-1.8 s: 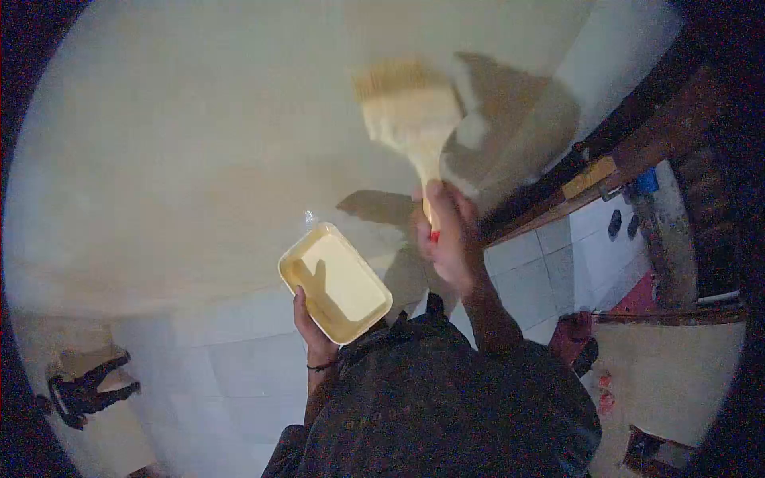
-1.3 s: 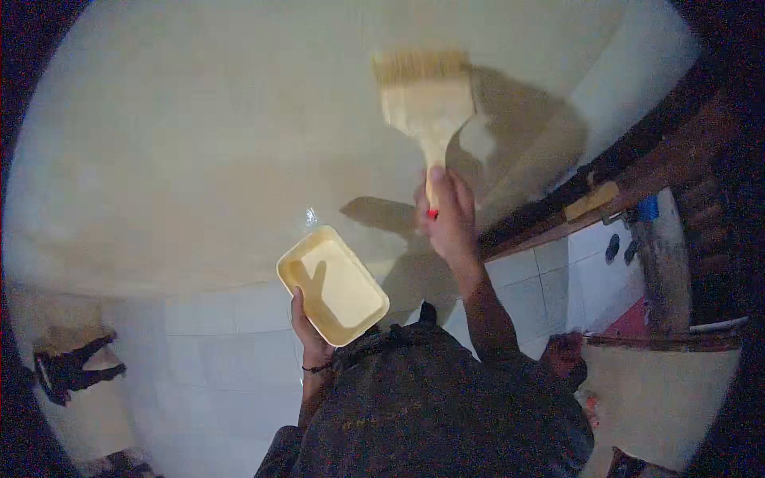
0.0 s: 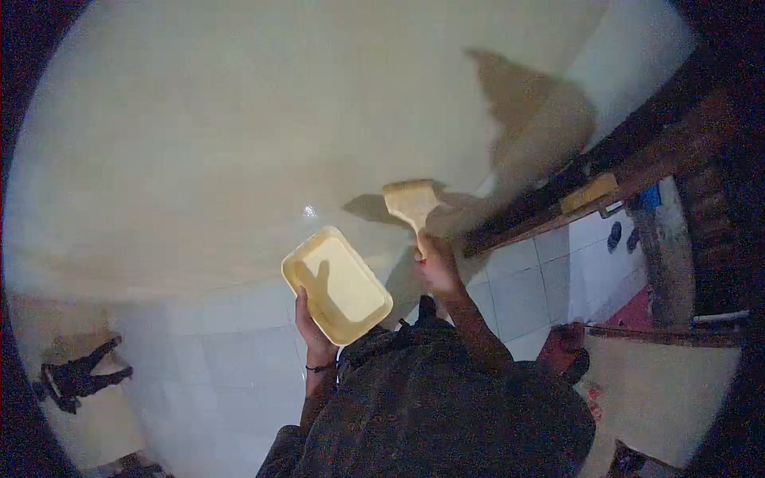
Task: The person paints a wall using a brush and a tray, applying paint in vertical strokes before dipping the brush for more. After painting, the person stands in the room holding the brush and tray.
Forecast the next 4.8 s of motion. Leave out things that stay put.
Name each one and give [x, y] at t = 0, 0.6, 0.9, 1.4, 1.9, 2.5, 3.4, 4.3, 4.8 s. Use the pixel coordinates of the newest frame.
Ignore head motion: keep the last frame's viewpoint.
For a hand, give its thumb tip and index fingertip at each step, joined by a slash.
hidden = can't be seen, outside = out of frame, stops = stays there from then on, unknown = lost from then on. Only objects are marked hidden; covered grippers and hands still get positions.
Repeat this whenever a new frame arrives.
wide paintbrush with red-tipped handle: [414, 210] [465, 10] [427, 137] [420, 250] [412, 235] [448, 131] [410, 221] [430, 199] [481, 26]
cream rectangular paint tray: [337, 286] [340, 277] [336, 278] [349, 299] [343, 302] [343, 279] stops
left hand: [298, 290]/[318, 270] [303, 281]/[324, 261] [298, 281]/[321, 261] [304, 309]/[323, 289] [301, 311]/[320, 292] [302, 280]/[326, 262] stops
right hand: [422, 232]/[416, 246] [474, 62]/[442, 74] [441, 189]/[425, 198] [417, 262]/[416, 274] [414, 248]/[412, 258] [459, 187]/[444, 199] [418, 249]/[414, 259] [438, 229]/[427, 243] [489, 89]/[454, 106]

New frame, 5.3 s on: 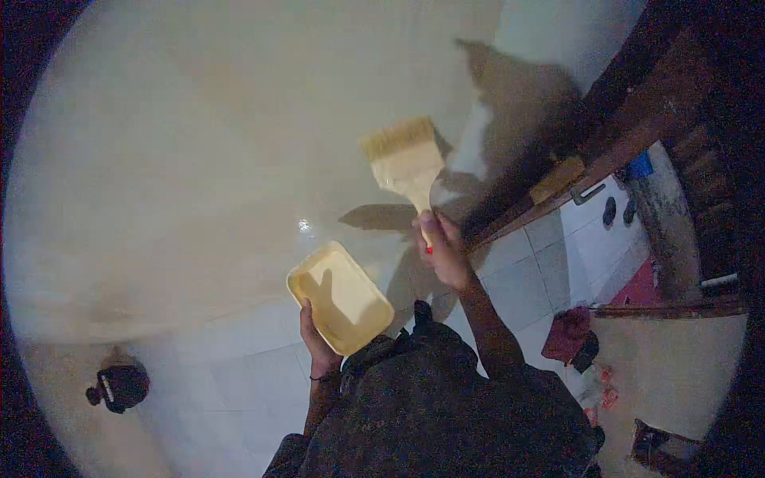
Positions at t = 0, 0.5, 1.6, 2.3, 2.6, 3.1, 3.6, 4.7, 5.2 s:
wide paintbrush with red-tipped handle: [410, 172] [404, 244] outside [404, 211] [405, 238] [397, 206] [378, 224] [354, 292] [352, 282]
right hand: [428, 215]/[417, 227] [406, 255]/[403, 265] [509, 11]/[469, 29] [420, 238]/[413, 250] [409, 248]/[404, 260] [400, 223]/[394, 239] [417, 265]/[407, 284] [379, 317]/[383, 332] [378, 317]/[388, 312]

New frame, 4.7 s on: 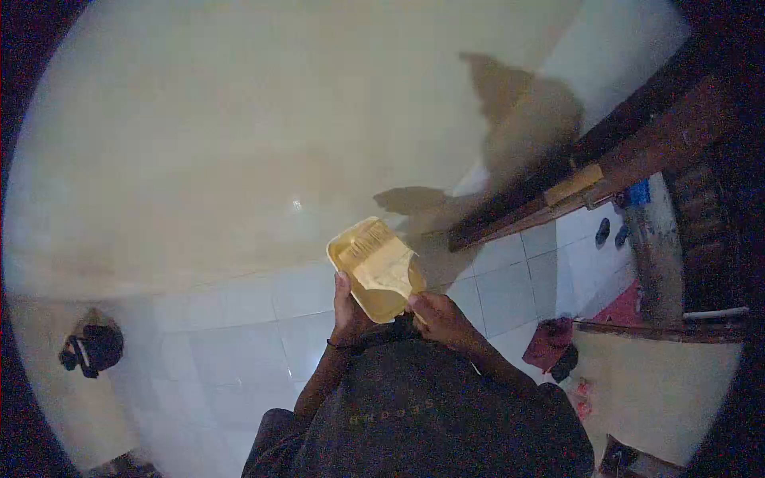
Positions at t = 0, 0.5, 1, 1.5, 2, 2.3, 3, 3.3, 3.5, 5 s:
wide paintbrush with red-tipped handle: [388, 265] [390, 254] [388, 246] [391, 242] [391, 230] [368, 259] [384, 253] [388, 254] [387, 245] [404, 207]
cream rectangular paint tray: [374, 271] [367, 269] [361, 268] [361, 268] [361, 269] [359, 269] [365, 268] [366, 267] [367, 268] [358, 263]
left hand: [342, 270]/[364, 254] [332, 267]/[363, 254] [325, 267]/[352, 253] [323, 267]/[349, 250] [325, 266]/[348, 250] [326, 267]/[346, 256] [331, 265]/[349, 252] [332, 265]/[354, 252] [333, 265]/[352, 251] [326, 269]/[337, 255]
right hand: [412, 295]/[409, 313] [413, 295]/[420, 293] [418, 299]/[424, 287] [418, 299]/[425, 287] [424, 281]/[435, 275] [403, 293]/[412, 285] [419, 291]/[428, 285] [425, 288]/[434, 283] [423, 286]/[430, 281] [416, 223]/[408, 235]

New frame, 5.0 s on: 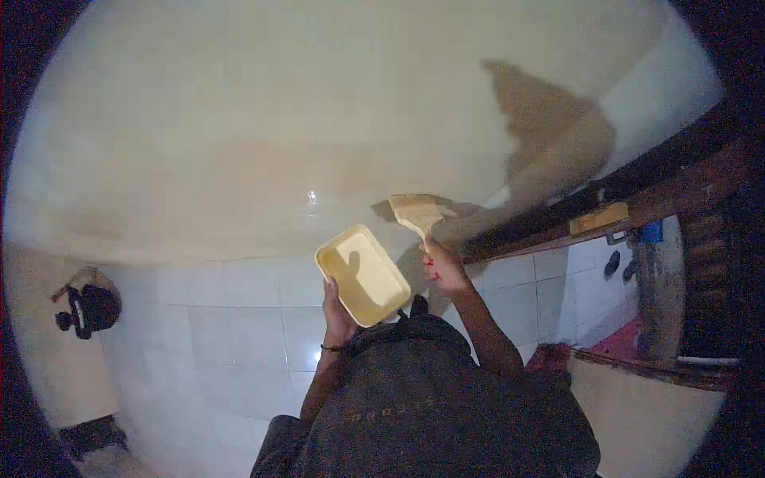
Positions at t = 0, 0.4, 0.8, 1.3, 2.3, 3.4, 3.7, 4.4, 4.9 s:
wide paintbrush with red-tipped handle: [420, 217] [434, 193] [565, 77] [461, 184] [414, 238] [521, 168] [604, 58] [440, 236] [431, 245]
cream rectangular paint tray: [363, 275] [350, 280] [357, 287] [360, 281] [362, 273] [379, 281] [382, 281] [375, 276] [367, 273]
left hand: [328, 278]/[342, 263] [316, 283]/[330, 268] [322, 286]/[341, 273] [324, 283]/[344, 269] [326, 281]/[335, 265] [338, 278]/[361, 260] [341, 280]/[361, 264] [333, 277]/[354, 261] [329, 277]/[345, 260]
right hand: [430, 236]/[421, 248] [448, 220]/[436, 233] [565, 139]/[536, 142] [470, 219]/[459, 230] [411, 241]/[414, 251] [535, 219]/[511, 231] [621, 96]/[579, 95] [451, 261]/[440, 269] [431, 251]/[428, 262]

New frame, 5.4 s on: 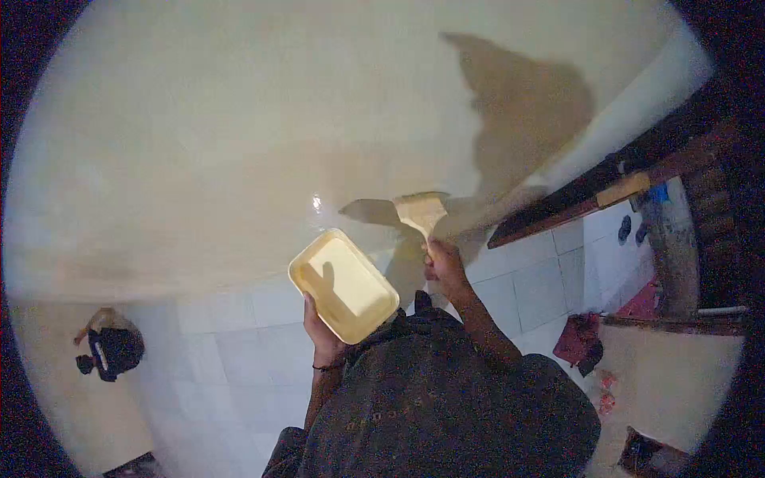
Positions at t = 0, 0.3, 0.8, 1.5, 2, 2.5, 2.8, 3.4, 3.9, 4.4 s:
wide paintbrush with red-tipped handle: [423, 217] [466, 127] [441, 103] [404, 242] [410, 227] [431, 189] [454, 78] [431, 154] [408, 222] [406, 211]
right hand: [432, 237]/[425, 248] [480, 205]/[457, 209] [453, 158]/[435, 172] [404, 249]/[406, 256] [416, 235]/[414, 247] [460, 226]/[440, 246] [479, 164]/[442, 168] [438, 206]/[421, 207] [412, 253]/[406, 255] [405, 229]/[403, 238]

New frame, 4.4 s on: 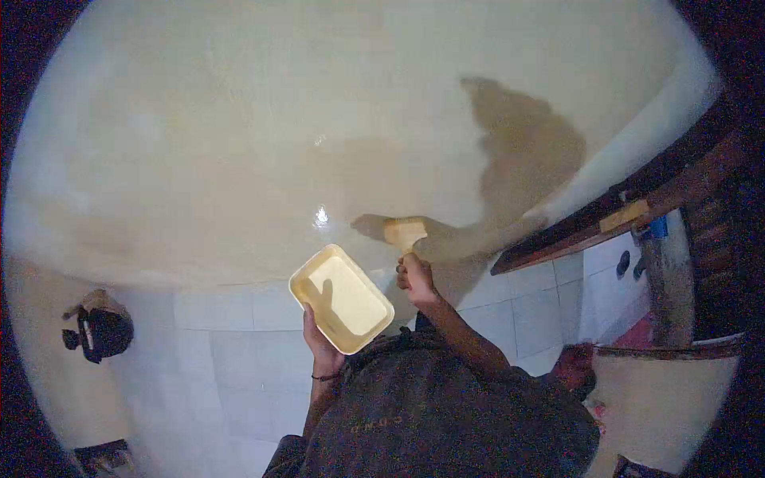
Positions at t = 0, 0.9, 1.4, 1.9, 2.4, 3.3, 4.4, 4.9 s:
wide paintbrush with red-tipped handle: [406, 237] [470, 96] [417, 214] [404, 257] [441, 296] [380, 216] [269, 233] [282, 228]
cream rectangular paint tray: [342, 299] [346, 298] [340, 300] [341, 297] [338, 295] [328, 295] [312, 287] [332, 269]
left hand: [304, 305]/[323, 286] [311, 302]/[330, 281] [304, 303]/[325, 286] [304, 303]/[322, 283] [305, 303]/[317, 285] [295, 302]/[311, 283] [296, 313]/[299, 292] [320, 294]/[320, 277]
right hand: [405, 253]/[402, 262] [473, 153]/[450, 154] [418, 252]/[411, 253] [404, 274]/[402, 280] [433, 312]/[438, 314] [406, 260]/[395, 266] [304, 239]/[310, 247] [321, 228]/[326, 234]

